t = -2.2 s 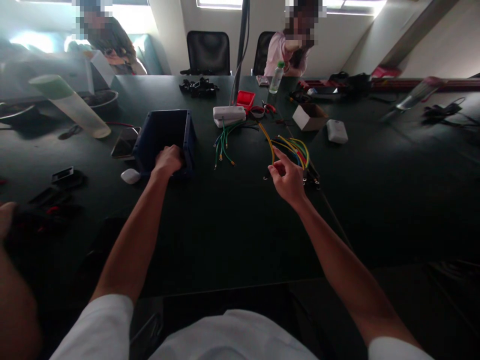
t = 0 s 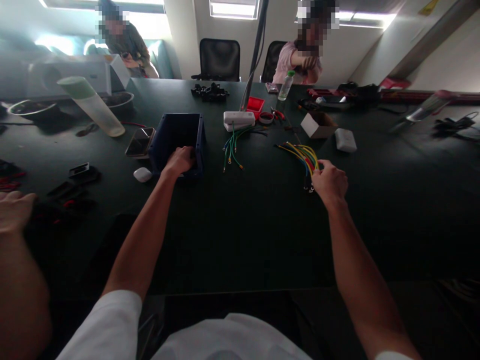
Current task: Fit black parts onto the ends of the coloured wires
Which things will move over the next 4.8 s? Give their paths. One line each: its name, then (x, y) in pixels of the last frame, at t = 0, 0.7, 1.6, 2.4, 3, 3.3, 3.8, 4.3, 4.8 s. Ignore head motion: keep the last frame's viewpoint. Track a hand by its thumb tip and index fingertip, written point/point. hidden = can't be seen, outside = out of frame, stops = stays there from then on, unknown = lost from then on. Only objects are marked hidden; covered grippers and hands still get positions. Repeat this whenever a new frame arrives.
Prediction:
right hand: (316, 171)/(319, 162) (316, 172)/(318, 168) (267, 177)/(268, 176) (240, 166)/(245, 168) (236, 163)/(238, 163) (238, 162)/(239, 162) (238, 161)/(238, 162) (238, 163)/(240, 165) (241, 165)/(240, 166)

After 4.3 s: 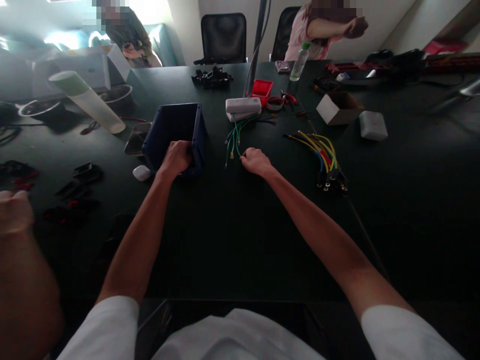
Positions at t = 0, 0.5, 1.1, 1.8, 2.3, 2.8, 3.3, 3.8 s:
green wire with ring terminal: (239, 133) (239, 133) (239, 132) (240, 132) (243, 130) (249, 129) stops
small black wire sleeve: hidden hidden hidden (184, 147) (181, 144) (179, 143) (177, 147) (177, 162)
left hand: (191, 154)/(195, 155) (189, 154)/(194, 156) (189, 153)/(195, 153) (186, 147)/(190, 142) (184, 145)/(186, 139) (184, 142)/(184, 135) (183, 146)/(181, 139) (184, 160)/(182, 153)

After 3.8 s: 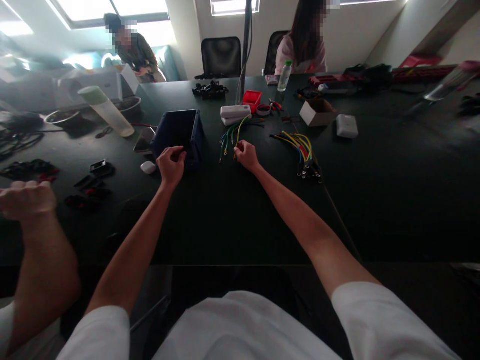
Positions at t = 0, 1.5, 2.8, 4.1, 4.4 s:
green wire with ring terminal: (239, 129) (238, 128) (240, 151) (254, 147) (254, 148)
small black wire sleeve: (179, 155) (193, 167) (214, 183) stops
left hand: (184, 154)/(183, 148) (199, 165)/(198, 161) (216, 184)/(220, 179) (222, 186)/(223, 181) (223, 187)/(224, 183)
right hand: (235, 148)/(235, 149) (233, 150)/(234, 151) (236, 175)/(238, 175) (240, 172)/(245, 169) (238, 171)/(245, 170)

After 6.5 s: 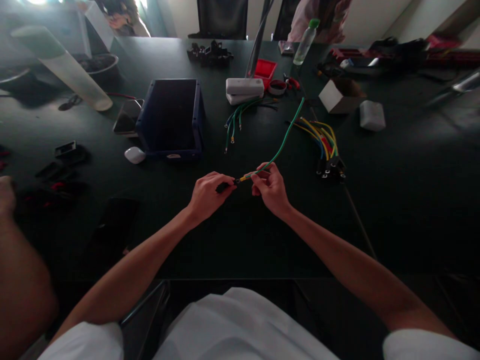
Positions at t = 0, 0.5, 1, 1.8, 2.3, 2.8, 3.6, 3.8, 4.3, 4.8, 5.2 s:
right hand: (252, 174)/(259, 171) (251, 175)/(259, 172) (251, 175)/(258, 172) (249, 177)/(257, 173) (248, 178)/(256, 174) (246, 180)/(254, 175) (246, 181)/(253, 175) stops

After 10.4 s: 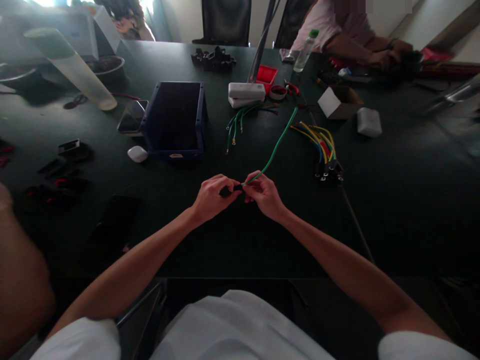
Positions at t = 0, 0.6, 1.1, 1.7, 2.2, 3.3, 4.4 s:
green wire with ring terminal: (276, 149) (279, 149) (286, 147) (290, 145) (285, 134) (283, 127) (287, 122)
small black wire sleeve: (232, 189) (233, 188) (241, 182) (245, 183) (247, 182) (257, 175) (277, 166)
left hand: (239, 192)/(233, 193) (239, 192)/(233, 193) (233, 188)/(237, 183) (239, 190)/(237, 185) (239, 191)/(239, 190) (195, 156)/(197, 147) (196, 140)/(196, 136)
right hand: (242, 187)/(247, 184) (242, 186)/(247, 183) (247, 183)/(251, 180) (246, 182)/(253, 166) (247, 179)/(262, 153) (257, 171)/(270, 144) (276, 161)/(280, 140)

